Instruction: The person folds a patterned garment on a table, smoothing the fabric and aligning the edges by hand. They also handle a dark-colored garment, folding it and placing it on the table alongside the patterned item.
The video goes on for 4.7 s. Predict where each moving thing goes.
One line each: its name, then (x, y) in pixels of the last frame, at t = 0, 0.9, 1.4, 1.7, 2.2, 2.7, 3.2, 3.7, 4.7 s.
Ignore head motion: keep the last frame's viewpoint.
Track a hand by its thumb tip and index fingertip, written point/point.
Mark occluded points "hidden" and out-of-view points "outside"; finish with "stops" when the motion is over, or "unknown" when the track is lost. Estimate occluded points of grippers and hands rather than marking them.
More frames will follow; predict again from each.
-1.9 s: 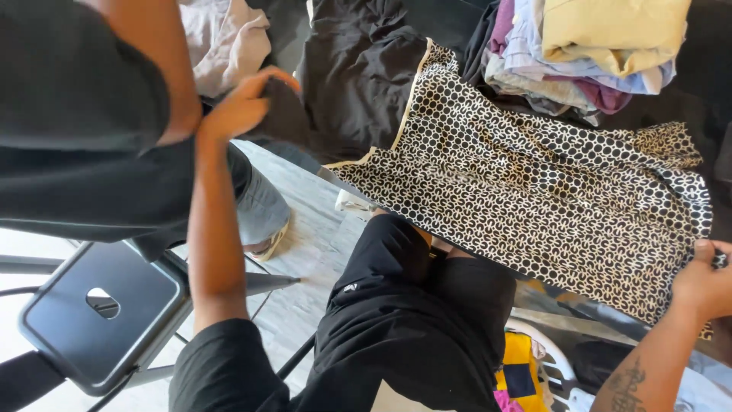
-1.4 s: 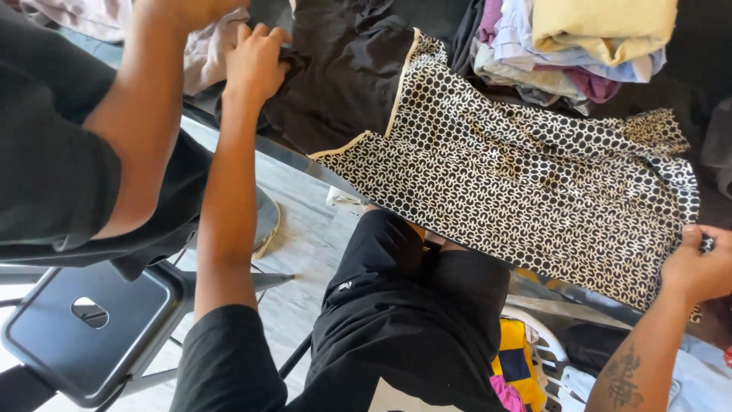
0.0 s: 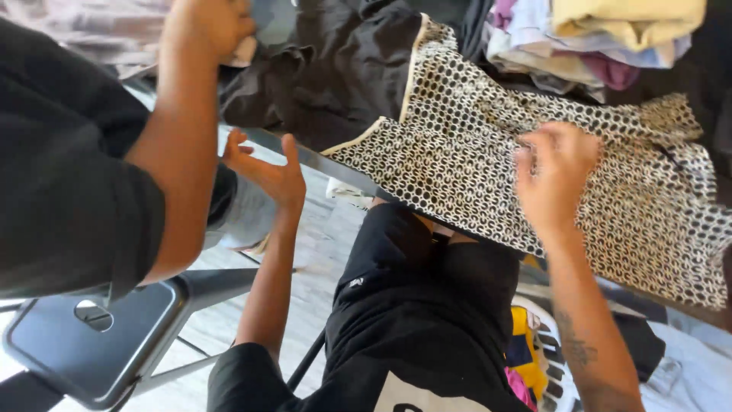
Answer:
black and white patterned dress with dark top: (486, 160) (480, 165) (486, 163) (486, 160) (476, 152) (449, 144) (473, 148) (483, 154) (468, 151)
left hand: (284, 133)/(237, 129) (251, 70)/(239, 57) (216, 27)/(200, 19) (219, 66)/(185, 38) (217, 88)/(189, 70) (315, 96)/(365, 76) (323, 92)/(350, 85) (305, 77)/(326, 49) (331, 115)/(337, 108)
right hand: (524, 146)/(524, 139) (311, 76)/(304, 81) (386, 59)/(373, 60) (346, 94)/(342, 72) (488, 130)/(474, 117) (705, 244)/(721, 230) (712, 231)/(727, 231) outside outside

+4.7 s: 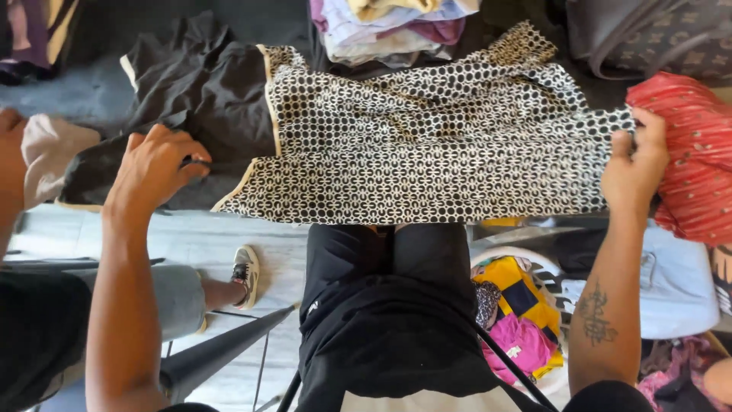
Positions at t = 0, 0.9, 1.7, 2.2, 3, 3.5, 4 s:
left hand: (200, 170)/(204, 161) (429, 152)/(430, 145) (573, 129)/(566, 126) (570, 136)/(567, 130) (543, 113)/(546, 95) (500, 136)/(491, 133) (446, 153)/(441, 149)
right hand: (622, 134)/(632, 111) (609, 132)/(611, 139) (605, 192)/(628, 156) (607, 156)/(630, 136) (583, 125)/(592, 139) (588, 128)/(596, 137) (598, 128)/(608, 140)

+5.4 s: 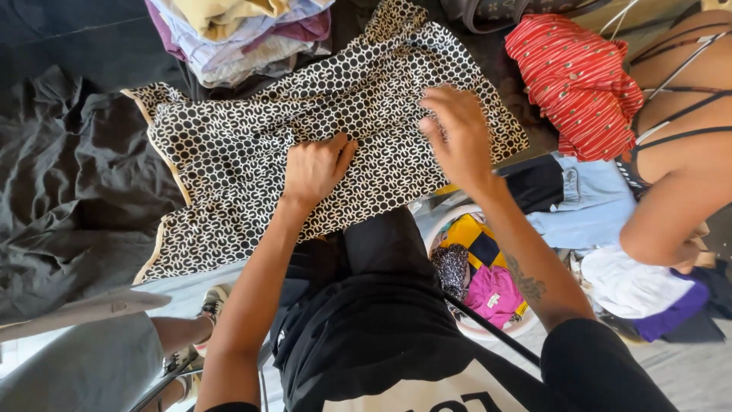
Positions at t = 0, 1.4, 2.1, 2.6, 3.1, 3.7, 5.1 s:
left hand: (355, 143)/(337, 161) (185, 235)/(174, 211) (139, 226)/(131, 219) (146, 219)/(117, 231) (90, 275)/(83, 236) (66, 259)/(38, 220) outside
right hand: (423, 115)/(422, 103) (426, 128)/(439, 92) (425, 129)/(439, 93) (429, 121)/(441, 85) (431, 119)/(444, 83) (433, 121)/(443, 86) (380, 105)/(381, 82)

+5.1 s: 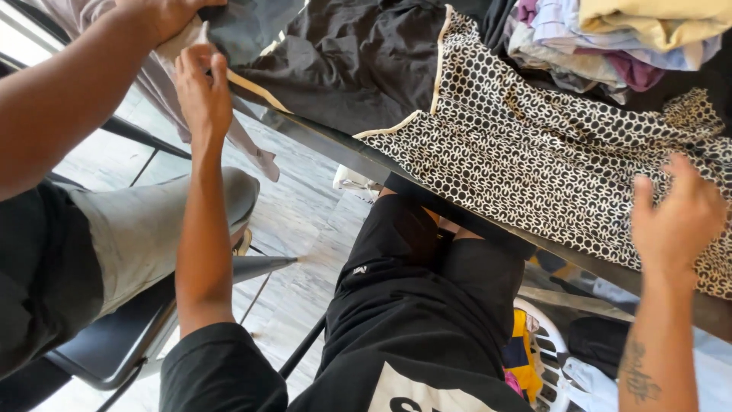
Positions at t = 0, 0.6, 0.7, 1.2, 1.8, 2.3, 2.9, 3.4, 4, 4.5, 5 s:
black and white patterned dress with dark top: (503, 149) (514, 138) (516, 144) (515, 152) (517, 153) (505, 151) (505, 147) (508, 142) stops
left hand: (218, 60)/(215, 55) (240, 42)/(242, 39) (221, 46)/(228, 47) (243, 74)/(230, 66) (252, 45)/(234, 67) (303, 36)/(305, 24) (317, 27)/(305, 13) (318, 35)/(315, 23) (283, 61)/(296, 65) (283, 30)/(278, 50) (272, 42)/(293, 24)
right hand: (644, 174)/(668, 158) (328, 48)/(342, 34) (340, 28)/(345, 18) (344, 59)/(344, 43) (348, 64)/(362, 54) (352, 66)/(379, 62) (354, 43)/(363, 2) (356, 76)/(364, 43) (392, 79)/(363, 49) (383, 93)/(368, 83) (394, 87)/(376, 91)

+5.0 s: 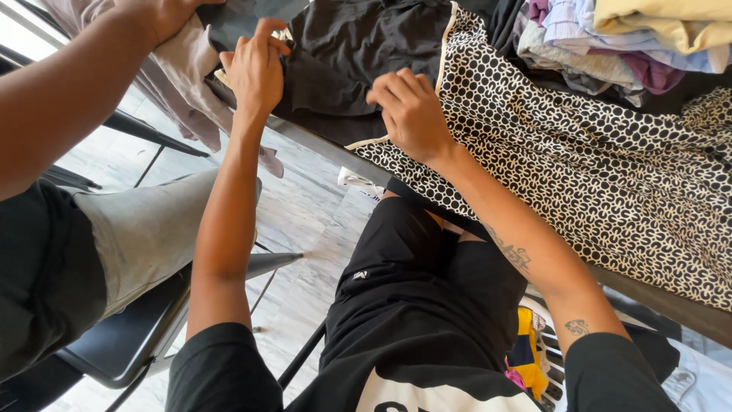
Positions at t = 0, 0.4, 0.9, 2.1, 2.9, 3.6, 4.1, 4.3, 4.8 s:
black and white patterned dress with dark top: (509, 149) (507, 148) (502, 151) (502, 151) (494, 143) (481, 146) (476, 144) (478, 146) (507, 130)
left hand: (263, 50)/(285, 30) (274, 48)/(287, 44) (381, 108)/(386, 80) (393, 47)/(414, 12) (411, 1)/outside (451, 98)/(466, 63) (449, 80)/(465, 60) (450, 64)/(468, 54) outside
right hand: (390, 97)/(371, 101) (365, 108)/(371, 96) (406, 167)/(420, 119) outside/(731, 156) outside (691, 203)/(731, 196) (725, 202)/outside outside outside

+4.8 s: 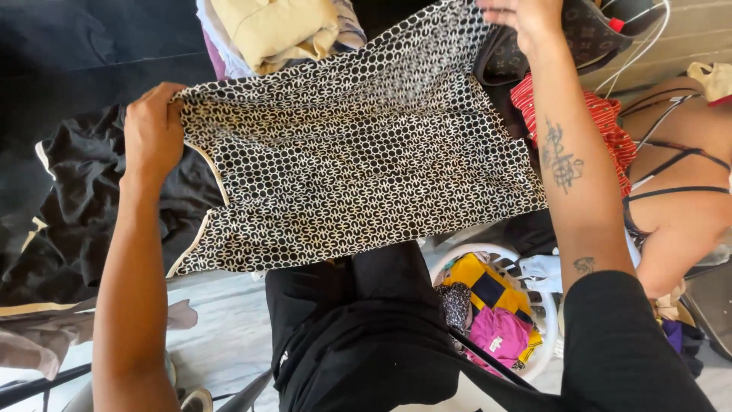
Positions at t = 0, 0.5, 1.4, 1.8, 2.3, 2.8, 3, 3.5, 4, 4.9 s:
black and white patterned dress with dark top: (300, 172) (298, 173) (301, 176) (300, 201) (303, 188) (302, 183) (304, 177) (305, 164) (302, 189) (307, 187)
left hand: (173, 100)/(185, 90) (185, 136)/(191, 122) (174, 167)/(187, 151) (216, 240)/(236, 216) (226, 222)/(235, 197) (201, 194)/(219, 161) (264, 187)/(266, 156) (222, 102)/(220, 105) (287, 187)/(280, 179) (278, 174)/(265, 178)

